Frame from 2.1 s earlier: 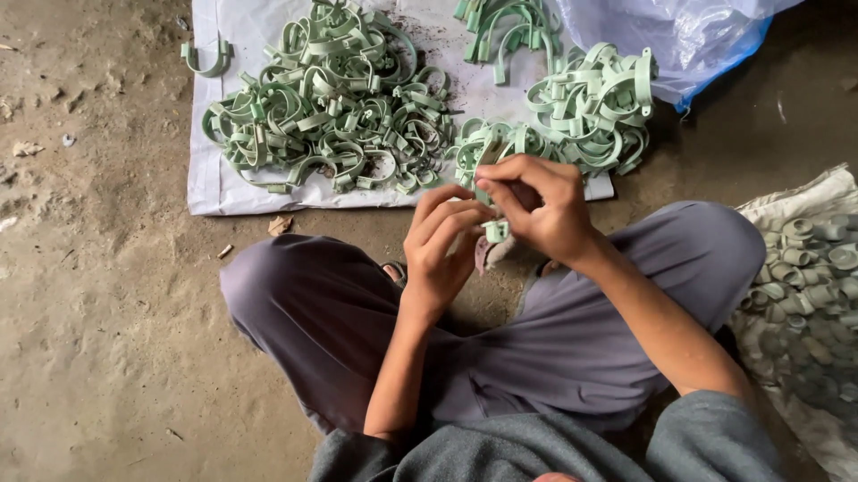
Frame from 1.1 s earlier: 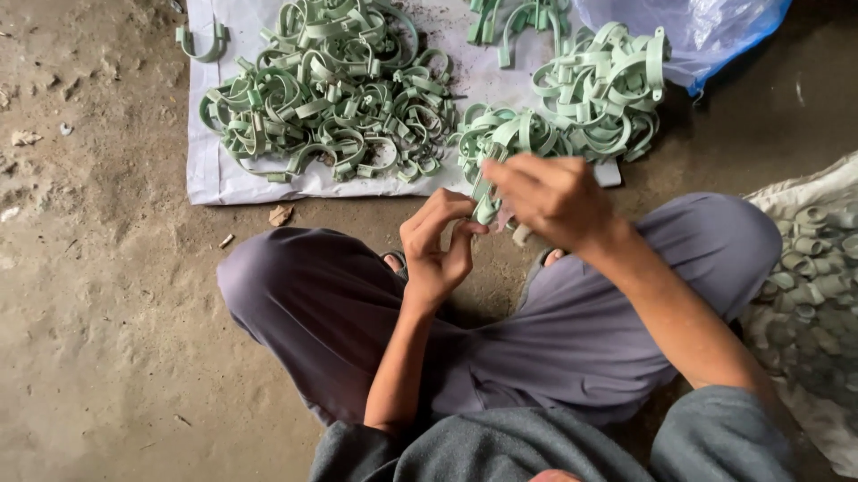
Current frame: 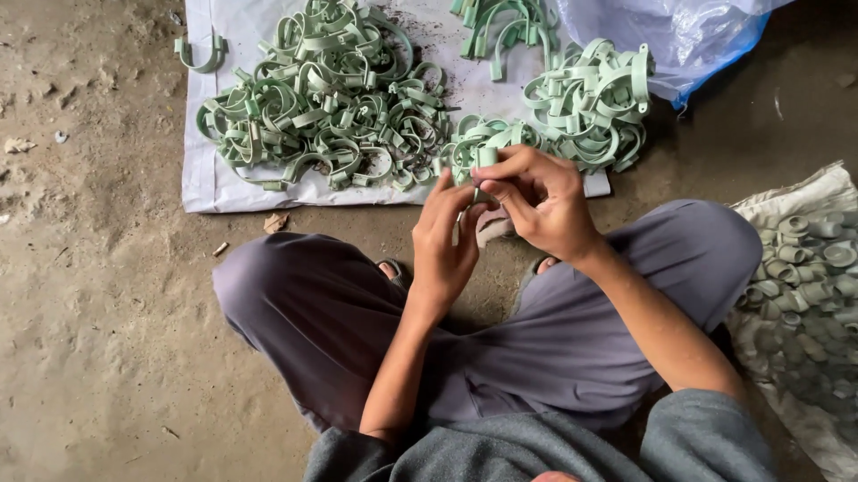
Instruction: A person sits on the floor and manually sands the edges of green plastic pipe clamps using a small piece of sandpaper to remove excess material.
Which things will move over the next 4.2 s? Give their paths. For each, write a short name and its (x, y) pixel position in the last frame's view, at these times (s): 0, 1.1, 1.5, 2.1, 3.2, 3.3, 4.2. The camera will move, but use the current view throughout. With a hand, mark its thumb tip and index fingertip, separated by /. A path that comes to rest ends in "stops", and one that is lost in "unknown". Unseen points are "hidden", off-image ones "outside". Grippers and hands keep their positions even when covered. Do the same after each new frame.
green plastic pipe clamp: (475, 185) (485, 189) (473, 192) (474, 181) (472, 187) (476, 181) (479, 166)
maroon piece of sandpaper: (497, 221) (519, 206) (498, 232) (495, 236) (502, 236) (498, 235) (495, 222)
left hand: (483, 203)/(483, 188) (479, 210)/(493, 213) (486, 206)/(482, 198) (471, 194)/(465, 184) (466, 202)/(473, 192) (465, 200)/(476, 193) (466, 203)/(479, 190)
right hand: (484, 181)/(482, 173) (538, 133)/(541, 140) (487, 183)/(494, 170) (482, 190)/(498, 197) (503, 181)/(493, 189) (488, 184)/(483, 193) (495, 179)/(486, 186)

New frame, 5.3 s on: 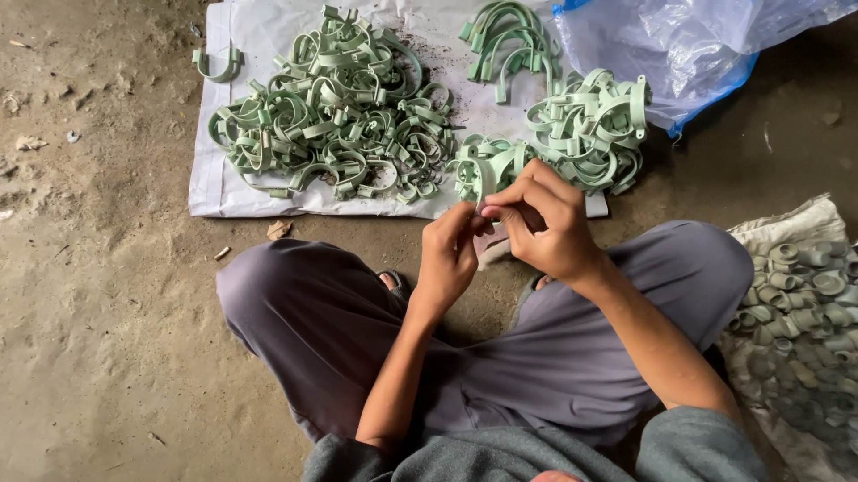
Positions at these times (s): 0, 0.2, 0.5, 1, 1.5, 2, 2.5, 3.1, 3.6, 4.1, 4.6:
green plastic pipe clamp: (484, 186) (495, 193) (507, 199) (514, 201) (483, 187) (485, 192) (499, 203) (494, 193) (501, 197) (504, 199) (488, 179)
maroon piece of sandpaper: (495, 241) (506, 241) (514, 244) (526, 243) (505, 240) (504, 238) (534, 218) (529, 235) (529, 234) (533, 238) (504, 254)
left hand: (475, 215)/(489, 222) (479, 217)/(495, 228) (483, 227)/(502, 241) (493, 223)/(504, 235) (479, 212)/(487, 212) (476, 214)/(488, 219) (490, 224)/(498, 238) (488, 215)/(490, 212) (485, 225)/(499, 222) (490, 215)/(497, 216) (469, 206)/(482, 195)
right hand: (486, 198)/(488, 197) (502, 178)/(505, 180) (514, 170)/(519, 176) (526, 181)/(533, 187) (491, 193)/(500, 193) (515, 172)/(522, 180) (561, 141)/(568, 154) (523, 173)/(533, 181) (522, 170)/(531, 178) (525, 172)/(516, 165) (505, 191)/(496, 185)

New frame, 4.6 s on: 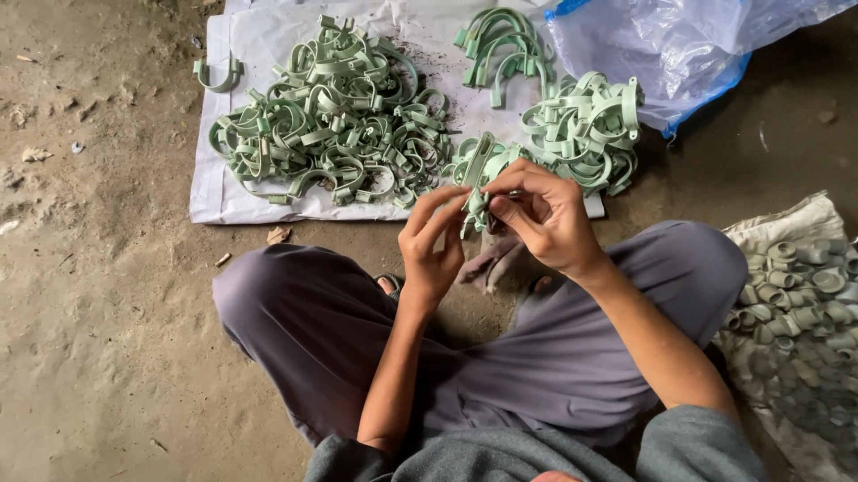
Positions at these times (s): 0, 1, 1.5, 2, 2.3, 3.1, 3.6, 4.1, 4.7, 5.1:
maroon piece of sandpaper: (493, 254) (494, 240) (485, 251) (489, 240) (499, 237) (488, 238) (487, 243) (490, 244) (493, 236) (501, 236)
left hand: (459, 208)/(471, 197) (443, 210)/(472, 195) (461, 208)/(478, 215) (462, 211)/(479, 215) (463, 216)/(479, 218) (465, 216)/(476, 230) (461, 214)/(478, 228) (463, 214)/(469, 238) (460, 214)/(466, 241) (481, 210)/(482, 244)
right hand: (493, 192)/(484, 186) (470, 211)/(470, 197) (469, 212)/(461, 205) (477, 208)/(474, 197) (480, 189)/(476, 180) (470, 203)/(470, 192) (469, 202)/(472, 194) (478, 198)/(473, 196) (482, 176)/(481, 180) (492, 171)/(486, 171)

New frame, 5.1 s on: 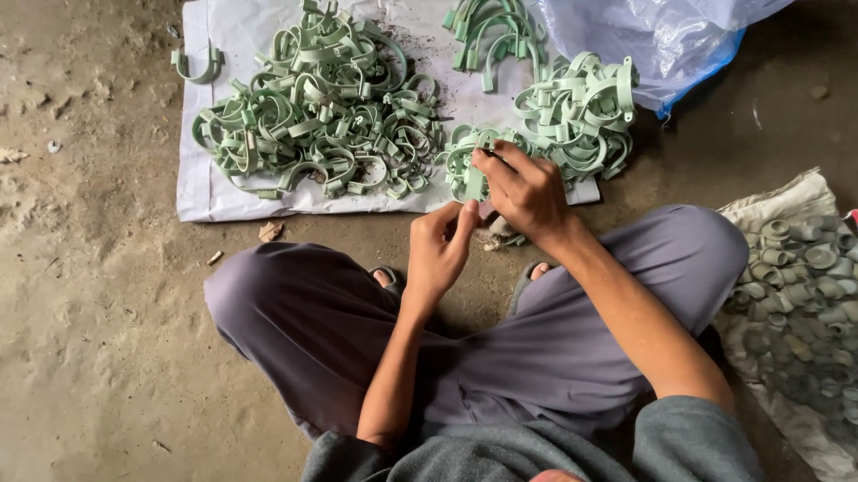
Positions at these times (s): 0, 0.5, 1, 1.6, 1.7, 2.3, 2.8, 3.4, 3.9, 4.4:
green plastic pipe clamp: (475, 181) (478, 191) (469, 183) (462, 186) (461, 185) (457, 194) (445, 202) (459, 189) (471, 192) (473, 199)
maroon piece of sandpaper: (497, 225) (495, 242) (510, 214) (481, 236) (479, 234) (483, 239) (481, 238) (488, 232) stops
left hand: (477, 199)/(478, 235) (469, 211)/(487, 206) (478, 206)/(473, 187) (473, 208)/(458, 180) (471, 208)/(455, 181) (466, 210)/(453, 191) (451, 184)/(455, 183) (455, 190)/(463, 182) (476, 202)/(469, 198) (483, 207)/(492, 198)
right hand: (487, 159)/(480, 159) (467, 176)/(478, 180) (516, 137)/(516, 138) (468, 190)/(479, 187) (466, 195)/(480, 194) (467, 196)/(482, 203) (469, 199)/(471, 206) (473, 181)/(479, 185) (502, 180)/(494, 197) (490, 186)/(492, 194)

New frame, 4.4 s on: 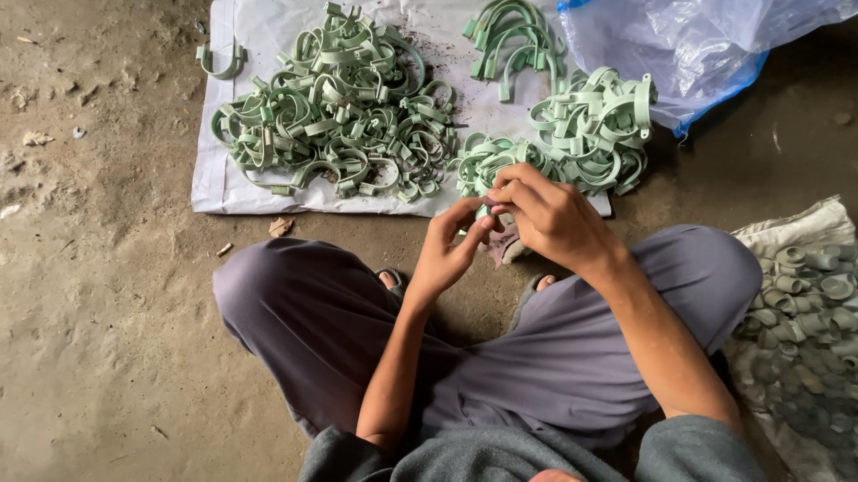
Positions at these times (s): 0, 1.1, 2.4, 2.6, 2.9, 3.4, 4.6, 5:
green plastic pipe clamp: (484, 209) (491, 187) (486, 194) (490, 195) (496, 191) (479, 189) (486, 198) (471, 192)
left hand: (493, 217)/(502, 208) (477, 209)/(487, 196) (482, 212)/(497, 213) (475, 214)/(495, 218) (474, 212)/(492, 216) (476, 214)/(483, 213) (493, 217)/(490, 201) (463, 205)/(478, 208)
right hand: (502, 197)/(503, 205) (505, 167)/(501, 161) (492, 187)/(494, 183) (496, 186)/(499, 182) (515, 171)/(515, 170) (483, 193)/(490, 192) (498, 190)/(505, 190) (499, 189)/(505, 182)

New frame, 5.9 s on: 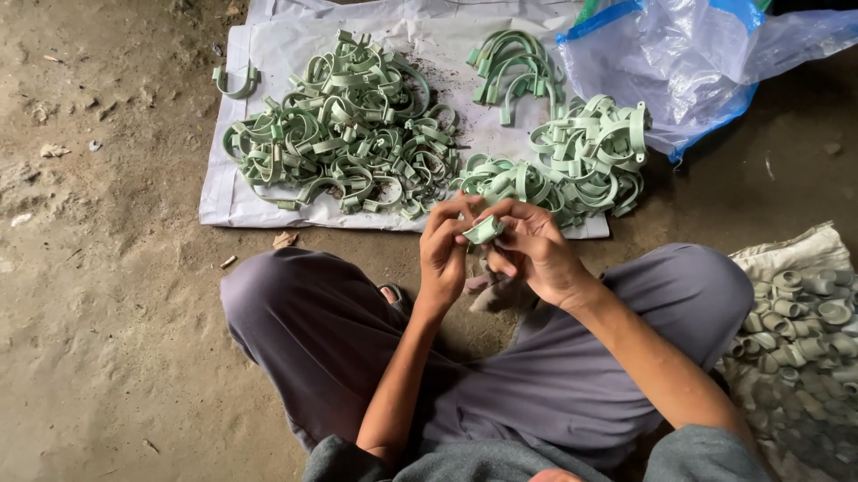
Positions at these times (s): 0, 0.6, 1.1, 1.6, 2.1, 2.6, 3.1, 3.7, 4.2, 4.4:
green plastic pipe clamp: (484, 230) (489, 223) (487, 219) (481, 207) (482, 200) (474, 219) (478, 218) (481, 217) (474, 211) (475, 214)
maroon piece of sandpaper: (495, 281) (493, 277) (504, 260) (497, 263) (500, 256) (497, 261) (496, 259) (503, 249) (486, 257) (480, 255)
left hand: (464, 233)/(482, 231) (479, 218)/(466, 211) (481, 229)/(492, 232) (474, 221)/(486, 217) (471, 223)/(483, 223) (470, 234)/(475, 244) (466, 227)/(479, 245) (472, 230)/(482, 247) (471, 227)/(480, 249) (465, 229)/(474, 248)
right hand: (497, 238)/(485, 217) (493, 223)/(489, 210) (490, 199)/(497, 193) (478, 209)/(481, 204) (480, 209)/(484, 209) (476, 207)/(480, 201) (477, 204)/(483, 203) (507, 195)/(489, 193) (492, 229)/(479, 224) (485, 235)/(476, 231)

